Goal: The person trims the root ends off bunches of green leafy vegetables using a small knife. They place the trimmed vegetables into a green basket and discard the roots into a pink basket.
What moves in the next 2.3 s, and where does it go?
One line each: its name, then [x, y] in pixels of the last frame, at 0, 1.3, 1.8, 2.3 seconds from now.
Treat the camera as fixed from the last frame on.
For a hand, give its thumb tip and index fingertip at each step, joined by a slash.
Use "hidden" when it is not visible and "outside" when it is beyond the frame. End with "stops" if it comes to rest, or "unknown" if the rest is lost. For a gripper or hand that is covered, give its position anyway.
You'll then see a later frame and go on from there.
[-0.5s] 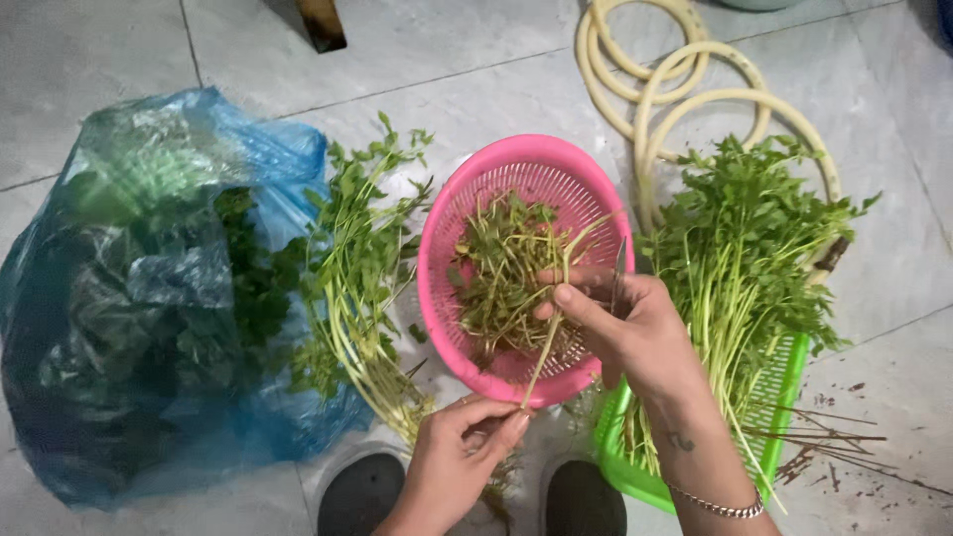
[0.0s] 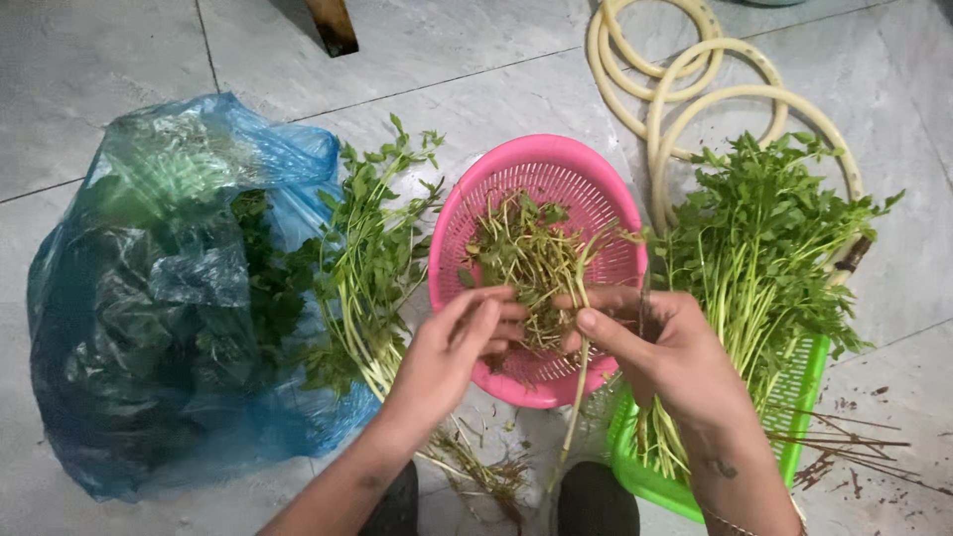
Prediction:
leafy green vegetable stalk: [584, 339] [500, 361] [569, 347] [830, 326]
small knife: [643, 313] [577, 438] [654, 435] [898, 398]
left hand: [498, 309]/[517, 294] [420, 192]/[496, 189] [534, 144]/[585, 170] unknown
right hand: [575, 317]/[560, 330] [533, 455]/[546, 461] [604, 443]/[591, 447] [824, 357]/[805, 387]

